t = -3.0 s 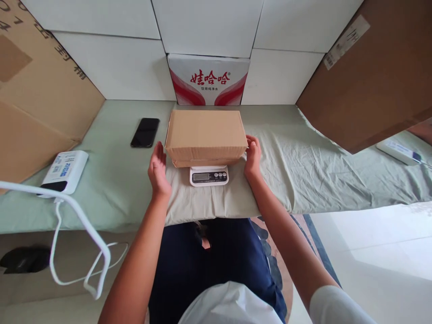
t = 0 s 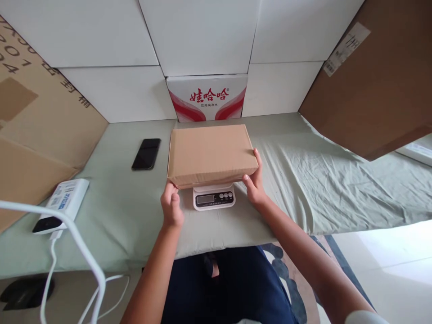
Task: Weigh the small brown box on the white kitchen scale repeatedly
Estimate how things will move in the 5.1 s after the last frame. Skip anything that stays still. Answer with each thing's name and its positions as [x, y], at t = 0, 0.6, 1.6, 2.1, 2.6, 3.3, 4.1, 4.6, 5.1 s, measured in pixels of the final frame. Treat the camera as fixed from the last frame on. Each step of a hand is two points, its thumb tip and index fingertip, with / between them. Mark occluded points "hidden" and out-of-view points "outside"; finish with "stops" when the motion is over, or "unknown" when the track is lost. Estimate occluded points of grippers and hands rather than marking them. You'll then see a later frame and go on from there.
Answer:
small brown cardboard box: [211, 155] [209, 157] [209, 130] [209, 134] [209, 134] [214, 150] [209, 158] [208, 156] [206, 128]
left hand: [175, 193]/[185, 180] [171, 190]/[179, 175] [182, 149]/[183, 142] [152, 148]/[156, 137] [175, 150]/[182, 140] [171, 194]/[179, 164] [161, 201]/[163, 170] [162, 194]/[172, 169] [174, 146]/[181, 140]
right hand: [244, 176]/[253, 150] [243, 176]/[252, 149] [232, 141]/[238, 123] [259, 131]/[266, 123] unknown

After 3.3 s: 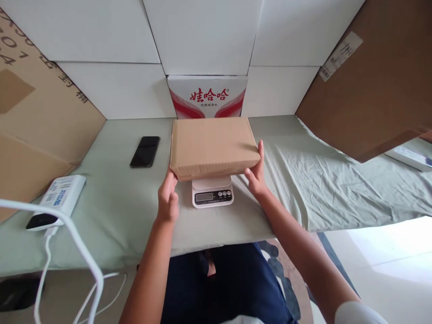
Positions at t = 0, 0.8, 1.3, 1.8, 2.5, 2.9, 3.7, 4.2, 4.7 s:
small brown cardboard box: [214, 148] [208, 155] [207, 153] [205, 126] [206, 131] [209, 132] [208, 154] [208, 155] [209, 140]
left hand: [171, 190]/[178, 161] [161, 196]/[163, 166] [161, 190]/[171, 165] [174, 143]/[180, 137] [162, 142]/[169, 134] unknown
right hand: [244, 169]/[259, 138] [244, 174]/[257, 146] [244, 176]/[248, 147] [230, 136]/[232, 121] [248, 133]/[253, 118] [234, 137]/[239, 117] [239, 175]/[250, 146] [243, 174]/[255, 144] [243, 163]/[249, 134]

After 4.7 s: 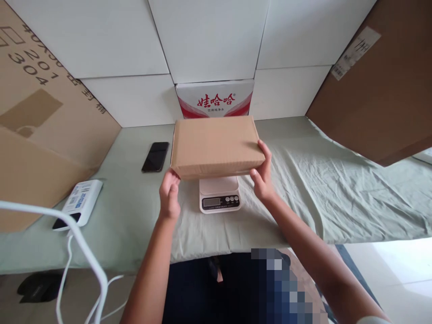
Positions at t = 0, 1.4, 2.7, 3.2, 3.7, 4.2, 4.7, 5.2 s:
small brown cardboard box: [216, 147] [215, 134] [215, 161] [215, 161] [215, 161] [214, 160] [214, 133] [215, 138]
left hand: [175, 179]/[181, 164] [186, 150]/[190, 142] [146, 183]/[153, 164] unknown
right hand: [250, 170]/[257, 140] [237, 145]/[248, 123] [281, 157]/[287, 144] [251, 146]/[252, 138] [252, 145]/[248, 141] [255, 182]/[252, 160] [238, 147]/[247, 126] [237, 146]/[243, 131]

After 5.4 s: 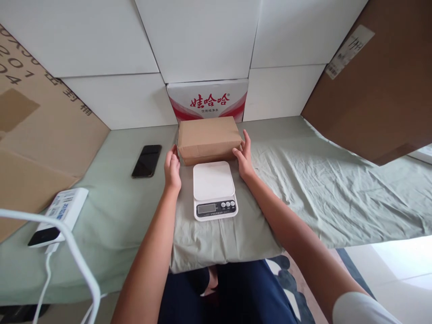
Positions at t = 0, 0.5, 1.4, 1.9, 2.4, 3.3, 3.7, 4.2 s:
small brown cardboard box: [209, 140] [209, 141] [209, 141] [210, 133] [211, 163] [209, 160] [209, 162] [209, 165]
right hand: [234, 148]/[242, 131] [237, 147]/[243, 131] [233, 149]/[237, 133] [232, 159]/[244, 131] [236, 187]/[253, 155] [238, 181]/[250, 151] [240, 182]/[249, 154] [241, 183]/[248, 156]

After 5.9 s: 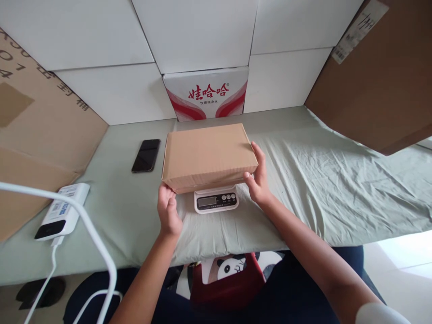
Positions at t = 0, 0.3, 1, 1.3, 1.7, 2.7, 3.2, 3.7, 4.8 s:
small brown cardboard box: [209, 157] [209, 157] [210, 143] [211, 123] [209, 131] [209, 131] [206, 127] [212, 149] [209, 156]
left hand: [173, 196]/[174, 177] [174, 196]/[176, 177] [162, 176]/[170, 165] [173, 141]/[179, 138] [175, 144]/[182, 142] [174, 142]/[183, 139] unknown
right hand: [244, 175]/[252, 143] [244, 173]/[251, 143] [245, 163]/[257, 130] [237, 135]/[248, 113] [232, 136]/[238, 117] [232, 137]/[237, 122] [231, 138]/[239, 118] [244, 175]/[256, 143] [255, 171]/[249, 149]

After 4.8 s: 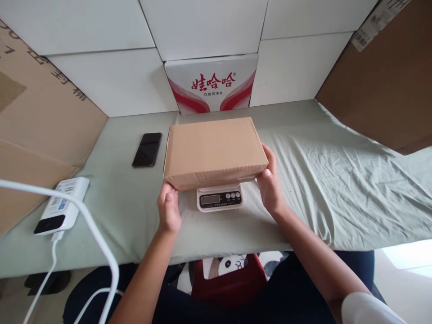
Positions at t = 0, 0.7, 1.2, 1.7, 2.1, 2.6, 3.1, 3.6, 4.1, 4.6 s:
small brown cardboard box: [214, 152] [216, 152] [212, 150] [213, 118] [212, 124] [213, 126] [213, 126] [215, 121] [216, 128] [220, 146]
left hand: [167, 193]/[181, 175] [166, 195]/[165, 168] [169, 195]/[172, 171] [182, 143]/[187, 135] [183, 142]/[187, 134] [169, 140]/[171, 131] [186, 143]/[188, 135] [189, 145]/[190, 134] [191, 178]/[184, 152] [188, 198]/[182, 170]
right hand: [264, 170]/[258, 145] [270, 173]/[269, 140] [260, 175]/[263, 140] [239, 133]/[248, 111] [236, 133]/[244, 113] [247, 128]/[254, 115] [239, 131]/[247, 115] [239, 133]/[246, 113] [242, 165]/[258, 127] [248, 180]/[275, 136]

